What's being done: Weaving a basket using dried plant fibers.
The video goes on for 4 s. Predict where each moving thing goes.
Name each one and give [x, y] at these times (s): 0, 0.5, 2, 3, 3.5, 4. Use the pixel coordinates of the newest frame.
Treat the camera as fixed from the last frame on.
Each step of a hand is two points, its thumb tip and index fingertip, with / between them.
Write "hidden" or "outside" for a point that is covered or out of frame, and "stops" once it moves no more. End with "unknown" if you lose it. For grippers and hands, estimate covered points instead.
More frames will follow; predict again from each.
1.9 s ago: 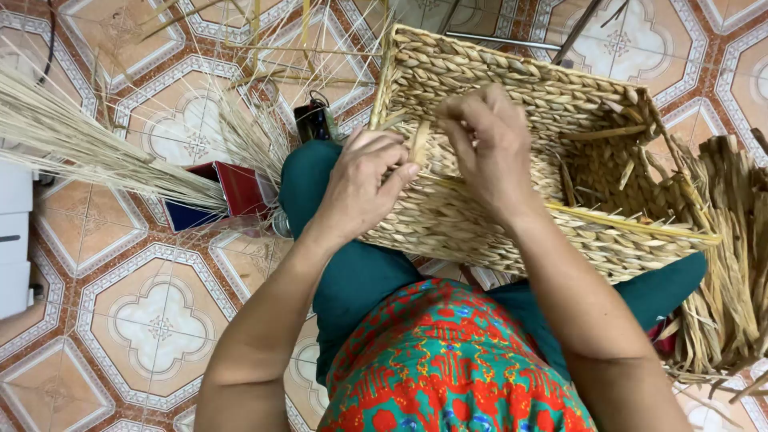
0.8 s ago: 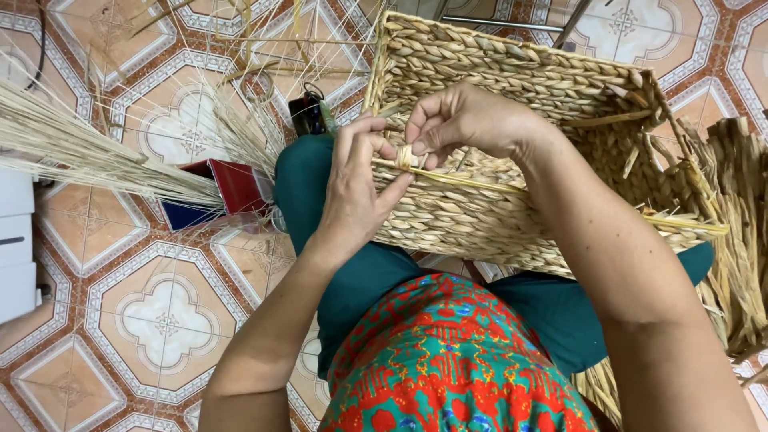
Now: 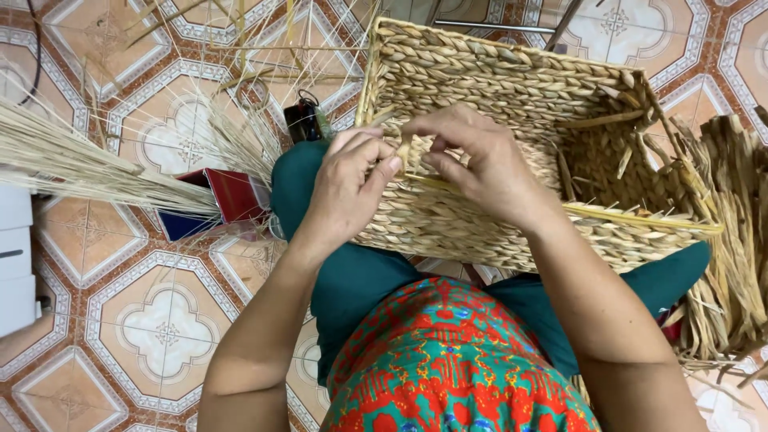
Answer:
short dried fiber strip: [404, 152] [401, 160] [403, 174] [406, 156] [369, 140] [393, 142]
left hand: [397, 162]/[392, 161] [406, 184]/[393, 165] [404, 164]/[400, 151] [405, 166]/[395, 167] [368, 153]/[371, 147] [391, 147]/[391, 149]
right hand: [426, 160]/[410, 130] [410, 155]/[404, 150] [416, 190]/[419, 181] [411, 170]/[421, 158] [443, 186]/[448, 167] [706, 232]/[707, 223]

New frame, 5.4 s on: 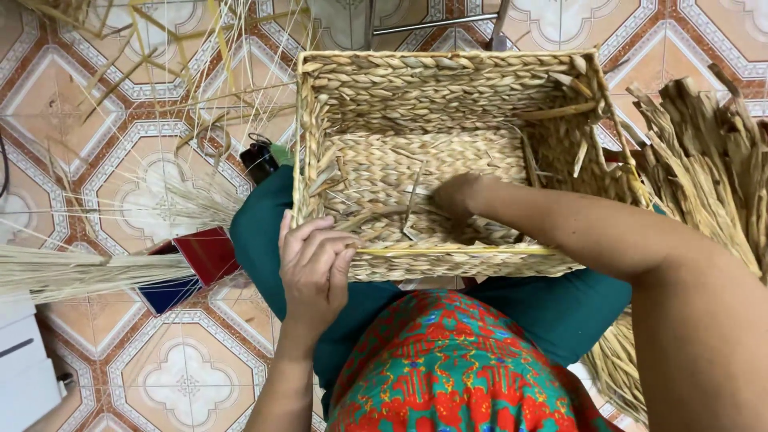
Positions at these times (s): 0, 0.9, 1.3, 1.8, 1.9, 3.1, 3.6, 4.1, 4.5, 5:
long dried fiber strip: hidden hidden hidden hidden hidden hidden outside [530, 312] [561, 357] [555, 350]
left hand: [350, 246]/[354, 248] [352, 250]/[354, 250] [350, 241]/[351, 243] [349, 244]/[350, 246] [350, 255]/[354, 256] [446, 309]/[435, 288] [671, 407]/[733, 383] [419, 326]/[412, 316] [416, 316]/[405, 306] [355, 277]/[354, 262]
right hand: [457, 231]/[426, 200] [412, 215]/[397, 179] [397, 175]/[387, 170] [532, 210]/[501, 199] [546, 227]/[517, 221] unknown

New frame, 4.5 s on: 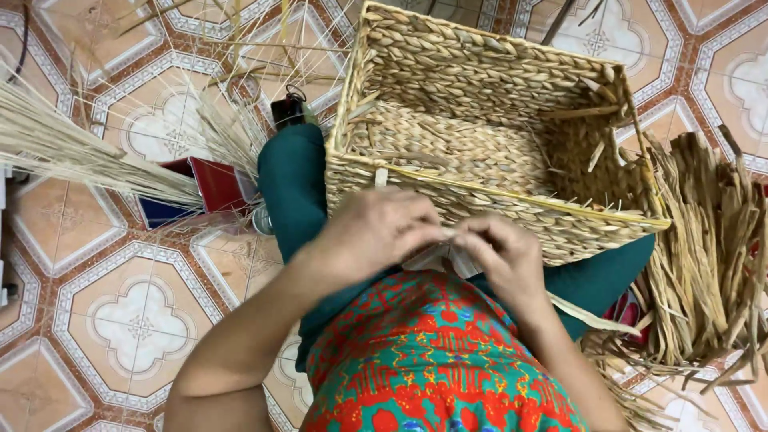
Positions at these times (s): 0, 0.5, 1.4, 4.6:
long dried fiber strip: [564, 306] [557, 303] [543, 282] [452, 26]
left hand: [438, 234]/[427, 226] [392, 180]/[394, 167] [371, 169]/[380, 159] [385, 152]/[378, 158]
right hand: [461, 244]/[461, 235] [430, 208]/[432, 202] [408, 187]/[417, 178] unknown

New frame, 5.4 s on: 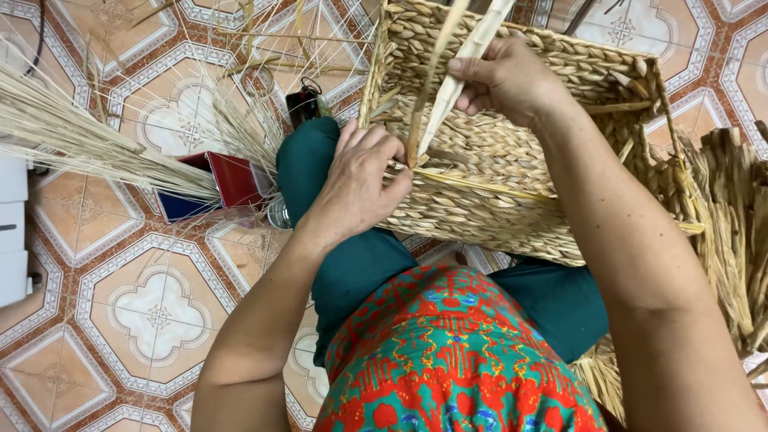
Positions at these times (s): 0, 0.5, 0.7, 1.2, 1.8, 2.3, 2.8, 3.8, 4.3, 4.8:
long dried fiber strip: [470, 54] [462, 60] [464, 50] [438, 54] [429, 106] [415, 116] [466, 305] [609, 276] [493, 59] [502, 54]
left hand: [407, 167]/[396, 161] [405, 174]/[395, 151] [404, 176]/[396, 152] [420, 174]/[398, 153] [414, 165]/[405, 158] [409, 157]/[403, 158] [411, 161]/[399, 160] [408, 172]/[416, 165] [415, 167]/[409, 165] [416, 164]/[416, 172]
right hand: [457, 61]/[453, 72] [446, 67]/[447, 73] [437, 73]/[440, 74] [410, 114]/[413, 128] [427, 156]/[421, 150] [410, 198]/[411, 181] [491, 317]/[490, 304] [751, 387]/[744, 376] unknown

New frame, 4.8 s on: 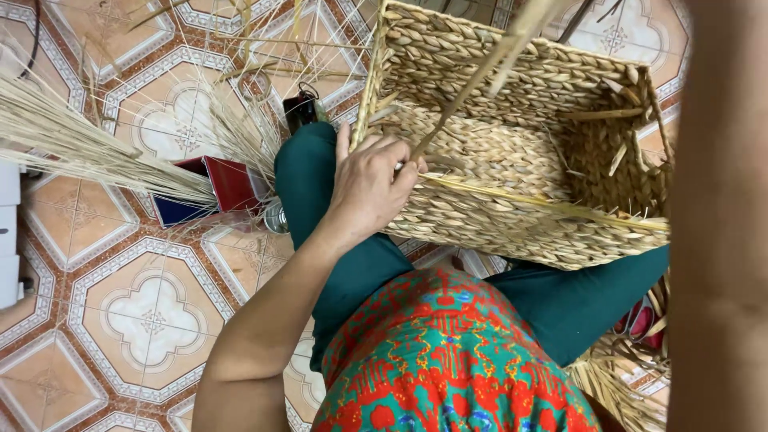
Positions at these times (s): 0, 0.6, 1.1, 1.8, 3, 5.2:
long dried fiber strip: [498, 54] [502, 66] [507, 68] [445, 89] [469, 300] [515, 64]
left hand: [414, 162]/[414, 170] [411, 162]/[409, 169] [418, 183]/[411, 161] [407, 160]/[399, 165] [410, 156]/[400, 155] [417, 163]/[409, 166]

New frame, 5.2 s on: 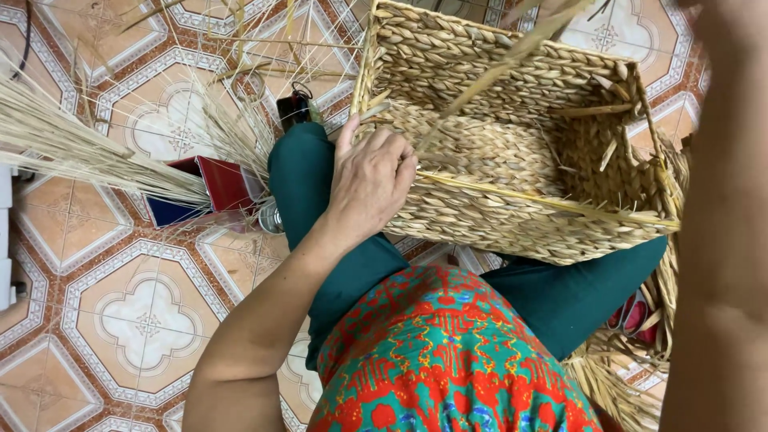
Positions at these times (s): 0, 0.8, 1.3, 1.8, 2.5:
long dried fiber strip: [510, 58] [480, 73] [474, 73] [470, 70] [439, 95]
left hand: [413, 158]/[405, 161] [414, 180]/[404, 159] [412, 184]/[406, 159] [415, 181]/[407, 155] [411, 159]/[404, 164]

